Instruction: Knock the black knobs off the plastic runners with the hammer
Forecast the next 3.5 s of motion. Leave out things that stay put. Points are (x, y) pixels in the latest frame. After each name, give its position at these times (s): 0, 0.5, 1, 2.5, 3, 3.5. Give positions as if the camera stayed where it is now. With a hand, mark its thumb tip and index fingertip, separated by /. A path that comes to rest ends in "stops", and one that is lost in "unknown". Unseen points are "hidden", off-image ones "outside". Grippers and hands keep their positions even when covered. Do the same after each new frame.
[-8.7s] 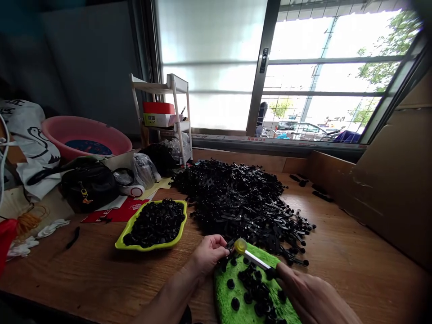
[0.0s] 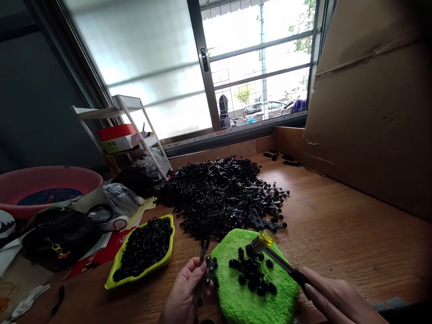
hammer with yellow and black head: hidden hidden (271, 251) hidden hidden (322, 242)
black plastic runner with knobs: (205, 274) (221, 250) (221, 251) hidden hidden hidden
left hand: (210, 264)/(207, 263) (221, 244)/(218, 242) (223, 244)/(214, 245) unknown

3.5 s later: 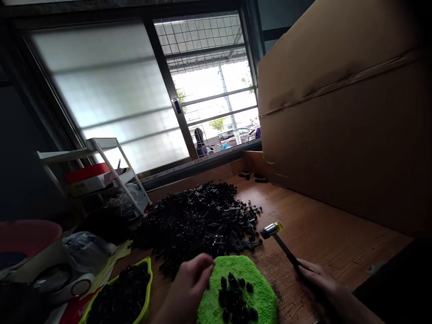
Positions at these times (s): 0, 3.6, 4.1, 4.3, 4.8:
hammer with yellow and black head: (286, 251) (236, 272) (223, 275) (224, 278) (228, 279)
left hand: (214, 266)/(215, 271) (206, 284)/(200, 292) stops
right hand: (294, 261)/(297, 278) (249, 292)/(247, 297) (242, 281)/(234, 280) (242, 285)/(247, 292) (247, 285)/(250, 294)

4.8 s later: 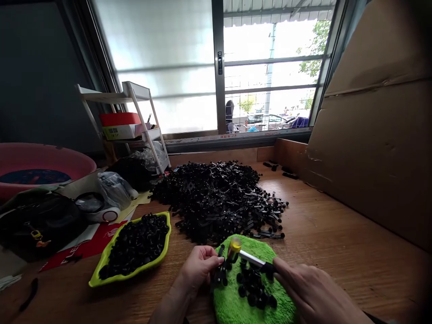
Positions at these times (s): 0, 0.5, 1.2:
hammer with yellow and black head: (252, 259) (300, 253) (296, 257)
black plastic runner with knobs: (221, 268) (237, 240) (240, 246)
left hand: (228, 256)/(217, 261) (243, 231)/(233, 236) (246, 235)/(238, 239)
right hand: (277, 274)/(275, 281) (321, 276)/(309, 286) (321, 280)/(304, 273)

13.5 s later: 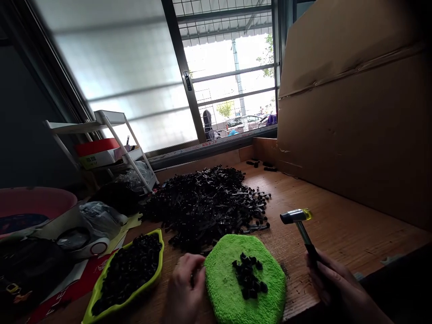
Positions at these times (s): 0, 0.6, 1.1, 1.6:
left hand: (203, 268)/(207, 262) (218, 277)/(224, 275) (222, 260)/(225, 265) (230, 285)/(230, 288)
right hand: (317, 259)/(307, 259) (319, 263)/(308, 259) (319, 260)/(309, 263) (321, 261)/(310, 268)

